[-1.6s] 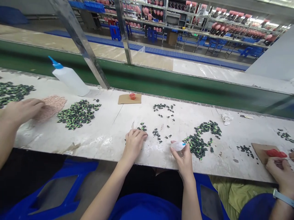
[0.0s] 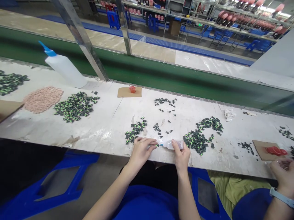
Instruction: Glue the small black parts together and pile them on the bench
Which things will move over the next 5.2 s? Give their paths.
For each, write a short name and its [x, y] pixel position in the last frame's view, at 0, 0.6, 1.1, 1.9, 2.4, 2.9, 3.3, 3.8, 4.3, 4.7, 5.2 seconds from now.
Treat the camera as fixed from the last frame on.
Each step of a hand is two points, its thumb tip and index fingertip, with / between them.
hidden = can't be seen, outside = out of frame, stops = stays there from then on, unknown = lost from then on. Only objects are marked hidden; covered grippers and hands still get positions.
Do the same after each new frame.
small white glue bottle with blue nozzle: [173, 145] [173, 145] [172, 145] [176, 137] [176, 141] stops
small black and green part: [157, 145] [157, 145] [157, 145] [157, 146] [157, 146] [157, 147] [159, 149] [163, 152] [167, 154] [167, 157] [196, 145]
small black part: hidden hidden hidden hidden [165, 147] [160, 147] [160, 148] [164, 152] [167, 153] [168, 156] [196, 145]
left hand: [155, 146]/[157, 143] [155, 146]/[157, 143] [155, 146]/[157, 143] [159, 135]/[162, 136] [163, 144]/[164, 145] [154, 145]/[157, 146] [156, 147]/[159, 148] [160, 153]/[163, 152] [162, 151]/[168, 153] [160, 152]/[168, 155] [154, 142]/[158, 138]
right hand: [173, 140]/[173, 147] [173, 140]/[174, 148] [173, 141]/[173, 147] [171, 140]/[183, 141] [165, 149]/[170, 148] [161, 147]/[161, 147] [161, 149]/[160, 149] [166, 156]/[165, 155] [167, 156]/[170, 149] [167, 156]/[170, 150] [195, 149]/[194, 146]

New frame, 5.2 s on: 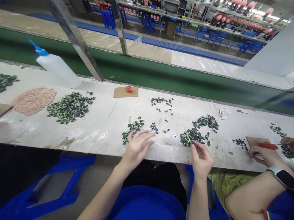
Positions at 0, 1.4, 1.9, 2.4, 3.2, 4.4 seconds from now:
small white glue bottle with blue nozzle: [173, 139] [175, 144] [172, 143] [172, 143] [171, 143] [174, 137]
left hand: [152, 141]/[156, 136] [153, 143]/[156, 139] [153, 143]/[156, 138] [154, 143]/[156, 138] [154, 143]/[156, 138] [159, 140]/[161, 143]
right hand: [191, 146]/[191, 144] [174, 141]/[174, 145] [170, 141]/[170, 144] [170, 140]/[170, 144] [170, 140]/[170, 144] [167, 147]/[167, 145]

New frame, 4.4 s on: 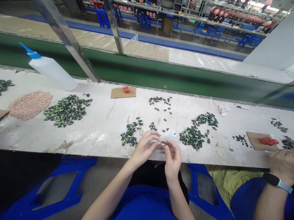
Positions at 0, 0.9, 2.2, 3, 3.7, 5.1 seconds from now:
small white glue bottle with blue nozzle: [173, 136] [173, 136] [173, 136] [173, 136] [173, 136] [172, 142]
small black and green part: hidden [157, 146] [160, 152] [164, 158] [197, 139] hidden
small black part: [163, 144] [159, 146] [161, 152] [164, 157] [197, 139] hidden
left hand: [158, 140]/[160, 143] [154, 145]/[157, 146] [155, 152]/[159, 152] [157, 156]/[165, 159] [140, 129]/[144, 128] [152, 145]/[154, 141]
right hand: [166, 147]/[167, 145] [160, 148]/[157, 144] [163, 154]/[162, 150] [163, 158]/[166, 151] [194, 140]/[194, 136] [171, 140]/[172, 145]

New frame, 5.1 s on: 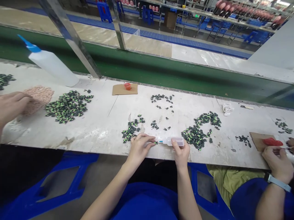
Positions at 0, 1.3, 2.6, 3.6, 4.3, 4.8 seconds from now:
small white glue bottle with blue nozzle: [174, 141] [173, 142] [176, 134] stops
small black part: hidden hidden hidden [158, 134] [163, 140] [161, 145]
left hand: [153, 143]/[156, 139] [154, 143]/[155, 141] [152, 127]/[153, 129] [155, 134]/[156, 136] [154, 142]/[157, 141] [157, 144]/[162, 145]
right hand: [173, 139]/[174, 144] [172, 138]/[172, 143] [170, 136]/[182, 134] [158, 136]/[157, 136] [164, 144]/[162, 139] [163, 145]/[160, 144]

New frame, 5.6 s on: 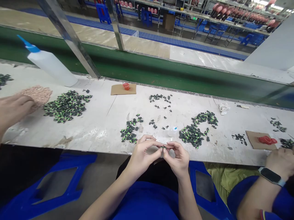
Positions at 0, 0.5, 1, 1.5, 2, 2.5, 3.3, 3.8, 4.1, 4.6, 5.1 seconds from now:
small white glue bottle with blue nozzle: [173, 131] [173, 131] [173, 131] [178, 136] [176, 140] [172, 142] [172, 142] [173, 142] [172, 142] [178, 136] [173, 133]
small black and green part: hidden hidden hidden [154, 128] [155, 141] stops
left hand: [161, 149]/[164, 148] [162, 149]/[165, 145] [140, 118]/[143, 118] [149, 129]/[155, 130] [153, 143]/[156, 140] [153, 142]/[153, 139] [153, 142]/[153, 139] [153, 142]/[153, 141] [153, 142]/[153, 141] [153, 140]/[155, 139] [155, 127]/[158, 130]
right hand: [163, 150]/[166, 144] [167, 149]/[165, 148] [178, 137]/[182, 130] [171, 140]/[177, 138] [176, 137]/[175, 141] [171, 138]/[171, 143] [170, 138]/[171, 144] [171, 138]/[172, 145] [170, 138]/[172, 145] [176, 137]/[180, 137] [172, 138]/[183, 132]

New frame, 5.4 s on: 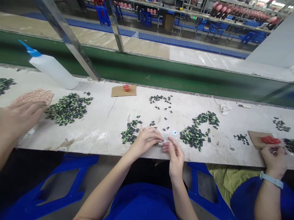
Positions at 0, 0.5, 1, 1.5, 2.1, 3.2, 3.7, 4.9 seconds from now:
small white glue bottle with blue nozzle: [173, 134] [173, 134] [173, 134] [173, 134] [173, 134] [173, 134] [179, 139] [172, 142]
small black and green part: [156, 144] [156, 144] [159, 146] [162, 147] [163, 149] hidden hidden hidden
small black part: [163, 141] [162, 147] [160, 146] [162, 146] [164, 149] hidden hidden hidden
left hand: [160, 138]/[163, 141] [159, 145]/[158, 140] [156, 144]/[159, 146] [159, 148]/[162, 147] [161, 152]/[162, 151] [138, 123]/[144, 122] [154, 140]/[155, 142] [154, 144]/[154, 142]
right hand: [170, 143]/[167, 140] [164, 146]/[163, 146] [161, 146]/[160, 146] [164, 149]/[163, 149] [165, 152]/[164, 150] [176, 140]/[185, 133] [173, 143]/[179, 141] [173, 139]/[175, 144]

